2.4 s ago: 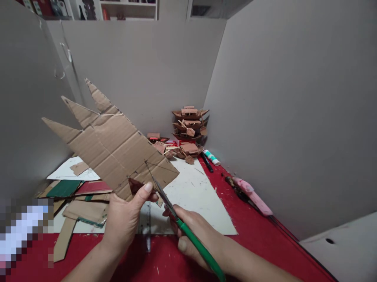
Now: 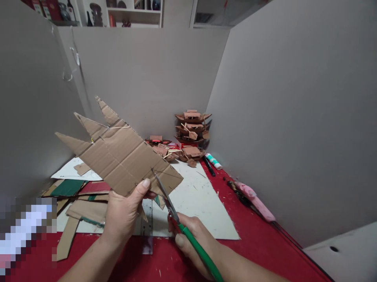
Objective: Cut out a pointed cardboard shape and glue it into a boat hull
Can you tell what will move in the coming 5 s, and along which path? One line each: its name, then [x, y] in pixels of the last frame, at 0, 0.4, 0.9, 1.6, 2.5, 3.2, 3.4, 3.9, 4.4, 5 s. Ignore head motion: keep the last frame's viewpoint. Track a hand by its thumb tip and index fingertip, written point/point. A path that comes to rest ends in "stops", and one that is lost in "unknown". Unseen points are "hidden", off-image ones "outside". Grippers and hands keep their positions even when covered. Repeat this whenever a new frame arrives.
pointed brown cardboard cutout: [123, 158] [121, 157] [126, 161] [130, 162] [127, 161] [155, 176] [171, 163] [164, 160] [117, 142] [123, 143]
green and orange handled scissors: [177, 220] [178, 220] [179, 218] [179, 218] [178, 217] [209, 194] [221, 192] [212, 196] [182, 211] [182, 216]
left hand: [148, 179]/[144, 177] [149, 179]/[145, 178] [147, 180]/[139, 166] [148, 180]/[141, 168] [143, 176]/[138, 169] [164, 194]/[162, 188] [162, 192]/[164, 182] [185, 206]/[180, 201] [149, 178]/[144, 175] [153, 182]/[149, 179]
right hand: [174, 236]/[173, 237] [176, 236]/[174, 241] [175, 232]/[179, 236] [175, 236]/[177, 238] [176, 236]/[179, 237] [190, 209]/[184, 203] [195, 200]/[186, 198] [192, 202]/[191, 203] [183, 231]/[181, 230] [181, 236]/[179, 234]

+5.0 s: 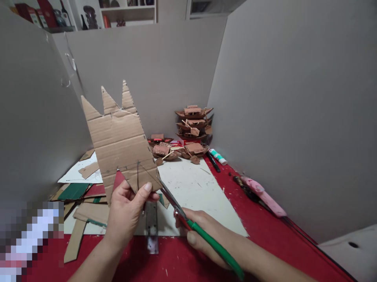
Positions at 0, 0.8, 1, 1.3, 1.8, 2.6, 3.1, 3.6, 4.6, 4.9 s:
pointed brown cardboard cutout: [121, 146] [130, 151] [131, 152] [131, 153] [130, 152] [132, 152] [132, 153] [138, 155] [141, 156] [141, 157]
left hand: [152, 183]/[149, 180] [159, 186]/[155, 185] [159, 187]/[154, 185] [160, 186]/[154, 185] [160, 186]/[155, 184] [161, 185]/[156, 184] [160, 184]/[155, 185] [158, 184]/[158, 192] [161, 187]/[159, 192] [161, 189]/[159, 192]
right hand: [183, 237]/[183, 234] [191, 237]/[182, 234] [192, 236]/[180, 234] [196, 235]/[180, 233] [193, 233]/[186, 234] [188, 228]/[189, 235] [184, 227]/[196, 238] [181, 227]/[188, 234] [179, 228]/[183, 238] [179, 228]/[184, 242]

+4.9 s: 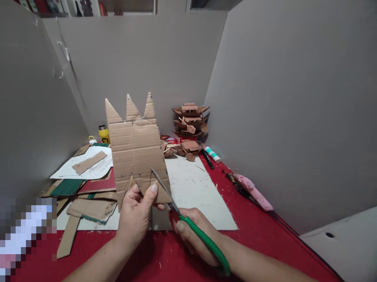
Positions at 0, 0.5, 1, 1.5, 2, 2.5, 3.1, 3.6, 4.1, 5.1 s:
pointed brown cardboard cutout: [138, 153] [133, 154] [131, 152] [136, 148] [129, 153] [129, 154] [128, 153] [112, 150] [117, 150] [110, 156]
green and orange handled scissors: [178, 212] [179, 211] [179, 210] [180, 205] [178, 210] [182, 212] [183, 213] [188, 202] [179, 204] [173, 209]
left hand: [158, 185]/[156, 188] [157, 186]/[156, 185] [155, 185]/[156, 184] [137, 172]/[137, 164] [137, 174]/[132, 168] [136, 174]/[133, 167] [131, 175]/[125, 173] [121, 158]/[121, 165] [136, 167]/[126, 164] [129, 166]/[127, 165]
right hand: [175, 223]/[179, 236] [177, 224]/[180, 234] [182, 224]/[186, 238] [178, 218]/[190, 225] [181, 222]/[189, 241] [189, 221]/[191, 245] [188, 218]/[207, 251] [193, 231]/[199, 224] [179, 224]/[190, 223] [174, 232]/[185, 229]

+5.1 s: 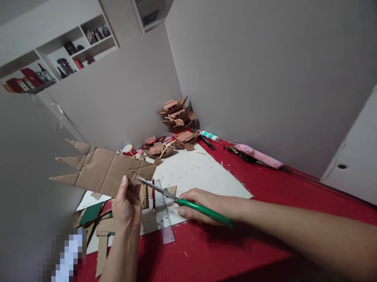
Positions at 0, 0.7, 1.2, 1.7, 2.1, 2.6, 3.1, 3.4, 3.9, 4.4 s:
pointed brown cardboard cutout: [109, 173] [112, 173] [114, 174] [117, 174] [124, 174] [123, 175] [120, 171] [118, 171] [119, 171] [127, 171]
right hand: [177, 217]/[192, 214] [175, 211]/[188, 207] [176, 213]/[189, 209] [175, 212]/[187, 208] [175, 210]/[187, 208] [175, 213]/[185, 208] [176, 213]/[184, 205] [175, 211]/[185, 206] [175, 211]/[185, 203] [175, 211]/[183, 202]

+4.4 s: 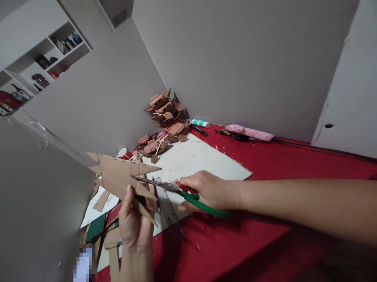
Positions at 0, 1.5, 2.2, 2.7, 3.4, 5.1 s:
pointed brown cardboard cutout: [120, 179] [134, 173] [155, 173] [154, 172] [162, 175] [163, 188]
green and orange handled scissors: [177, 190] [178, 169] [182, 160] [182, 177] [184, 147] [184, 153]
left hand: [135, 188]/[128, 181] [154, 186]/[147, 178] [156, 186]/[154, 180] [147, 185]/[152, 178] [162, 195]/[168, 189] unknown
right hand: [178, 209]/[186, 197] [174, 176]/[181, 195] [185, 187]/[186, 184] [186, 186]/[191, 186] [180, 170]/[173, 170] [183, 180]/[183, 176]

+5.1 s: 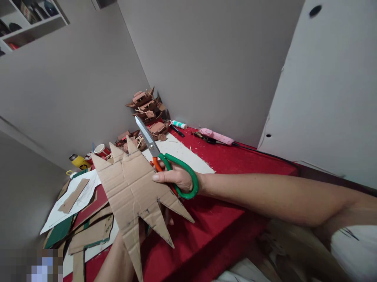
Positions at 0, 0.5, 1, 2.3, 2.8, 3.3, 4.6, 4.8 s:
pointed brown cardboard cutout: [132, 188] [129, 198] [137, 169] [135, 188] [134, 181] [134, 173] [122, 177] [123, 178]
green and orange handled scissors: [156, 153] [155, 157] [162, 145] [158, 152] [161, 144] [165, 137] [162, 169] [163, 164]
right hand: [152, 179]/[153, 175] [151, 188]/[157, 179] [152, 165]/[154, 163] [151, 174]/[153, 168] unknown

